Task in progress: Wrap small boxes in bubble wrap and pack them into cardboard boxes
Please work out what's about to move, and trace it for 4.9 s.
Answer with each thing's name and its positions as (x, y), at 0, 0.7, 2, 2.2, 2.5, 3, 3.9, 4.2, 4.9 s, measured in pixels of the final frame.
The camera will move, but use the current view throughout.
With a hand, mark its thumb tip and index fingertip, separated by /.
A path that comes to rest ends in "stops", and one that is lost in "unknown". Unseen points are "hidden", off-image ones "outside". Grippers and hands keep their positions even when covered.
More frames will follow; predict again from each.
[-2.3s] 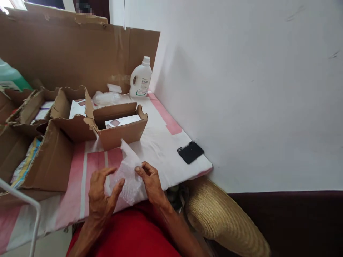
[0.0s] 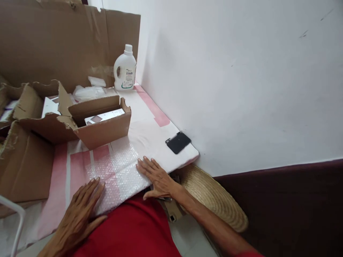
bubble wrap sheet: (117, 175) (120, 186) (115, 176) (116, 175) (116, 172) (116, 174) (120, 176) stops
left hand: (104, 210)/(104, 186) (89, 207)/(97, 197) (103, 200)/(110, 191) (106, 200)/(111, 192) (105, 200)/(111, 192) (101, 197)/(111, 189) (111, 199)/(111, 196) (112, 191)/(106, 193) (112, 189)/(116, 185)
right hand: (142, 196)/(137, 166) (146, 180)/(141, 177) (139, 168)/(144, 173) (145, 165)/(144, 166) (113, 204)/(108, 190) (116, 195)/(113, 190) (135, 188)/(132, 191) (135, 187)/(132, 189) (130, 192)/(134, 177)

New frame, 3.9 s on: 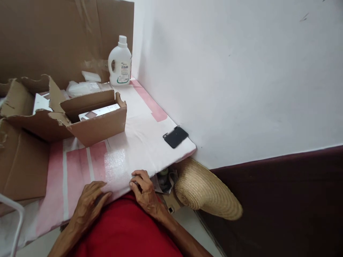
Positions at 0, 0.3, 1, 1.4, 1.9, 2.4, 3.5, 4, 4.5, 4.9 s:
bubble wrap sheet: (117, 171) (116, 169) (117, 170) (117, 164) (118, 167) (117, 162) (100, 118) (152, 75) stops
cardboard box holding a white box: (96, 120) (96, 120) (96, 120) (96, 120) (96, 120) (96, 120) (96, 120) (96, 123) (91, 124) (128, 107)
left hand: (108, 194)/(108, 191) (109, 187)/(104, 189) (109, 184)/(113, 180) (109, 159)/(111, 159) (117, 174)/(117, 159) (107, 173)/(114, 169) (86, 128)/(87, 122) (87, 143)/(66, 138) (87, 138)/(74, 130) (118, 109)/(111, 105)
right hand: (133, 183)/(130, 185) (133, 181)/(129, 184) (127, 186)/(131, 171) (120, 177)/(117, 166) (118, 178)/(118, 157) (119, 172)/(115, 163) (87, 118)/(97, 123) (131, 107)/(121, 111) (120, 127)/(118, 120) (142, 119)/(144, 112)

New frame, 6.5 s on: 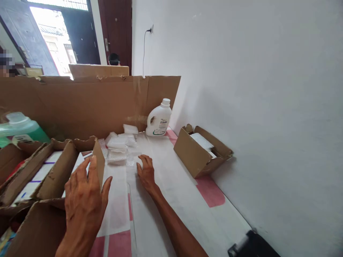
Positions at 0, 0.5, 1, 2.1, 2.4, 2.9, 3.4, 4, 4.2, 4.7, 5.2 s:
cardboard box holding a white box: (79, 168) (88, 184) hidden (113, 235) stops
bubble wrap sheet: (129, 158) (123, 142) (132, 148) hidden outside outside outside outside outside outside outside
left hand: (111, 177)/(100, 159) (87, 200)/(94, 189) unknown
right hand: (140, 164)/(138, 156) (125, 146)/(122, 143) (149, 131)/(149, 138) unknown

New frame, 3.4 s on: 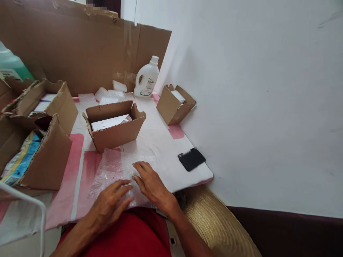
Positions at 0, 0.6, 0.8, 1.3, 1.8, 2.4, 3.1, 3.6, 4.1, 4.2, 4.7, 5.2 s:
bubble wrap sheet: (119, 175) (126, 178) (129, 180) (126, 190) (126, 183) (124, 181) (123, 177) (125, 177) (126, 173) (126, 173) (130, 175) (131, 175)
left hand: (127, 195)/(132, 183) (119, 182)/(115, 163) (115, 191)/(112, 168) (93, 214)/(103, 200) (98, 202)/(100, 197) (102, 187)/(98, 187) (119, 203)/(127, 191) (115, 197)/(125, 187) (119, 196)/(125, 179) (118, 196)/(127, 180) (116, 195)/(119, 188) (123, 185)/(121, 178)
right hand: (132, 176)/(128, 165) (134, 174)/(140, 156) (145, 183)/(150, 158) (158, 196)/(148, 188) (158, 184)/(156, 188) (154, 177)/(153, 183) (154, 175)/(153, 181) (128, 196)/(125, 194) (122, 199)/(120, 200) (124, 199)/(121, 199) (142, 189)/(137, 189) (144, 191)/(140, 190)

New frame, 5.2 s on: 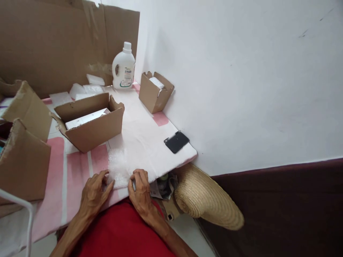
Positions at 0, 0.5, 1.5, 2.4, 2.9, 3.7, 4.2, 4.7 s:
cardboard box holding a white box: (89, 123) (89, 123) (89, 123) (89, 123) (89, 123) (98, 124) (95, 126) (136, 110)
bubble wrap sheet: (119, 168) (119, 169) (118, 168) (87, 107) (87, 114) (102, 118) stops
left hand: (111, 180)/(109, 173) (109, 188)/(117, 183) (122, 180)/(121, 164) (86, 140)/(81, 127) (96, 127)/(93, 130) (91, 144)/(74, 131) (82, 146)/(68, 132) (123, 121)/(114, 113)
right hand: (134, 181)/(129, 181) (126, 191)/(124, 177) (120, 173)/(118, 159) (92, 114)/(89, 116) (95, 121)/(94, 123) (127, 123)/(123, 119) (121, 134)/(123, 126) (152, 132)/(157, 125)

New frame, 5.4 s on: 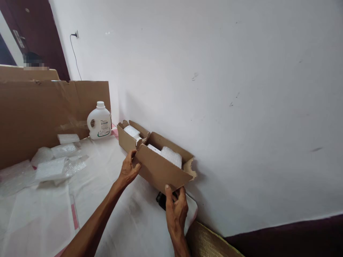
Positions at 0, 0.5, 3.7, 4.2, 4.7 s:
cardboard box holding a white box: (163, 163) (155, 159) (150, 161) stops
bubble wrap sheet: (52, 170) (52, 170) (54, 172) (94, 162) (135, 212)
right hand: (168, 186)/(172, 181) (158, 180)/(166, 174) (55, 177)/(55, 176) (95, 155)/(100, 161) (141, 193)/(136, 200)

